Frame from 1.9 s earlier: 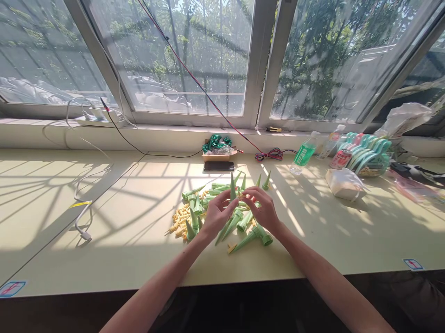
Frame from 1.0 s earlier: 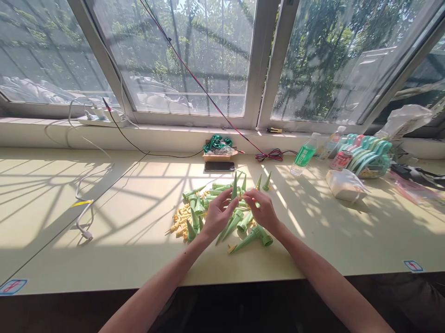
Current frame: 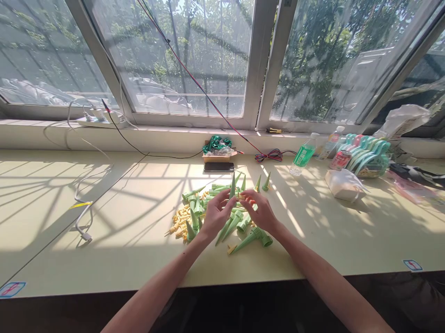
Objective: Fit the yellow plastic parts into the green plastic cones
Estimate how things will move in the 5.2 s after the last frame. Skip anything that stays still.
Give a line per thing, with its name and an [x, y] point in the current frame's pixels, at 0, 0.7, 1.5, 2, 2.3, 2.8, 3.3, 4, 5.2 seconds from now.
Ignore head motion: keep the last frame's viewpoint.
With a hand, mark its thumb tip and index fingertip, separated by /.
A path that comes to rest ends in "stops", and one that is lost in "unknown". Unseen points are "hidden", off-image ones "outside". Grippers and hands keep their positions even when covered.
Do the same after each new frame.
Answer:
left hand: [238, 198]/[238, 191] [239, 200]/[238, 192] [240, 200]/[238, 192] [239, 200]/[237, 192] [240, 201]/[238, 193] [245, 205]/[244, 194] stops

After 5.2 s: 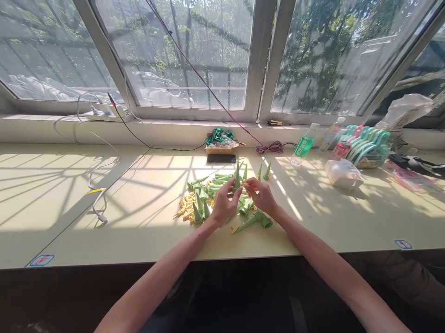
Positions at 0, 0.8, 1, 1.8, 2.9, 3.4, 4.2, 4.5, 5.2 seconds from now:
green plastic cone: [237, 178] [238, 176] [238, 176] [237, 177] [238, 180] [243, 188] [256, 180] stops
left hand: [243, 188]/[243, 179] [242, 187]/[243, 181] [243, 188]/[243, 180] [242, 188]/[242, 180] [241, 189]/[242, 183] [246, 194]/[246, 189] [245, 192]/[246, 195] stops
right hand: [245, 185]/[244, 187] [244, 186]/[243, 184] [244, 186]/[243, 185] [244, 186]/[245, 186] [246, 184]/[244, 188] [249, 183]/[248, 187] [260, 173]/[260, 176] [257, 175]/[255, 176] [257, 177]/[255, 174]

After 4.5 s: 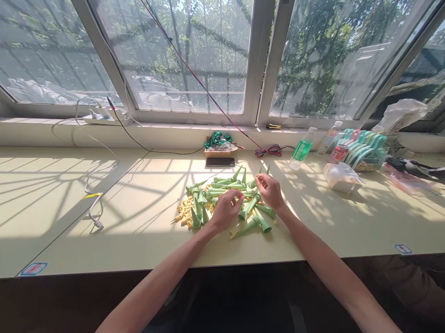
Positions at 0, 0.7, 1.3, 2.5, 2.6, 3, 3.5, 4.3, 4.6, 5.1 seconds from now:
green plastic cone: hidden hidden hidden hidden hidden [240, 186] [236, 189] [231, 186] stops
left hand: [244, 197]/[245, 200] [244, 198]/[245, 201] [244, 198]/[244, 201] [243, 195]/[244, 200] [243, 194]/[245, 199] [240, 188]/[241, 188] [233, 184]/[232, 195] [234, 183]/[232, 191] [233, 182]/[229, 193] [233, 181]/[228, 194]
right hand: [256, 178]/[254, 180] [257, 181]/[254, 178] [250, 190]/[248, 190] [254, 184]/[252, 182] [254, 183]/[253, 181] [248, 188]/[247, 184] [240, 197]/[239, 191] [244, 190]/[242, 190] [244, 191]/[243, 194] [236, 233]/[234, 231]

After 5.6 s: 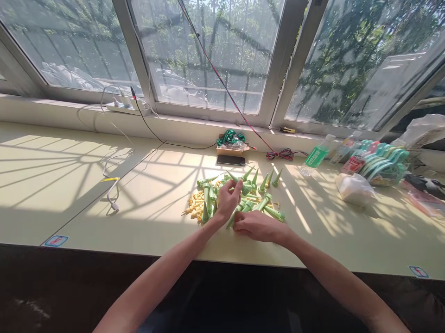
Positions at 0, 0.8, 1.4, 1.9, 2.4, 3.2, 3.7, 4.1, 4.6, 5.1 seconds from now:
small yellow plastic part: [236, 228] [238, 228] [254, 183] [262, 184] [253, 185] [254, 189] [251, 188] stops
left hand: [245, 181]/[239, 192] [245, 182]/[239, 193] [244, 181]/[240, 191] [248, 185]/[245, 192] [247, 186]/[244, 191] [249, 187]/[245, 192] [247, 187]/[244, 191] [247, 188]/[244, 190] [247, 189]/[246, 189] [249, 195]/[248, 186]
right hand: [240, 231]/[240, 235] [244, 233]/[241, 236] [255, 185]/[255, 186] [263, 182]/[261, 181] [257, 187]/[250, 186] [255, 189]/[253, 192] [253, 190]/[252, 192] [250, 192]/[248, 192] [249, 191]/[249, 194] [251, 190]/[252, 195]

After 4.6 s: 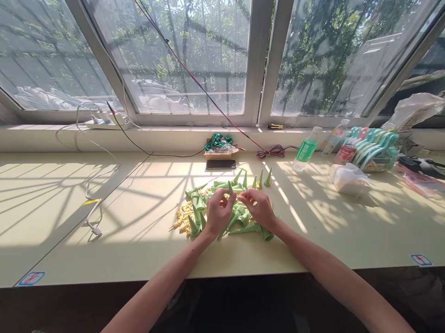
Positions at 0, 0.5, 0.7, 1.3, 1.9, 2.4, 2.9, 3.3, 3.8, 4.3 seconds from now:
left hand: [237, 195]/[236, 195] [240, 201]/[238, 192] [242, 203]/[238, 191] [244, 201]/[239, 194] [245, 204]/[242, 193] [246, 203]/[241, 194] [246, 201]/[242, 195] [245, 201]/[240, 197] [242, 199]/[237, 200] [240, 198]/[235, 201]
right hand: [239, 197]/[241, 200] [241, 195]/[244, 201] [242, 194]/[245, 201] [242, 195]/[250, 207] [245, 193]/[254, 206] [245, 193]/[254, 206] [245, 194]/[254, 207] [245, 194]/[254, 207] [243, 195]/[251, 209] [241, 198]/[245, 209]

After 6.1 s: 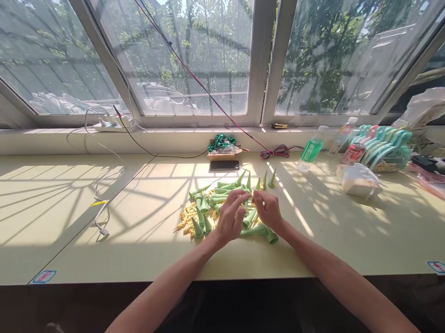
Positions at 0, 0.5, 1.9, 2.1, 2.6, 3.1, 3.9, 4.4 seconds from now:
green plastic cone: [246, 202] [245, 201] [246, 192] [245, 195] [243, 198] [249, 197] [249, 193] [250, 193]
left hand: [243, 207]/[253, 197] [242, 193]/[241, 193] [243, 194]/[239, 197] [235, 190]/[243, 209] [238, 190]/[248, 207] [248, 198]/[250, 209] [254, 204]/[256, 195] [251, 199]/[245, 189]

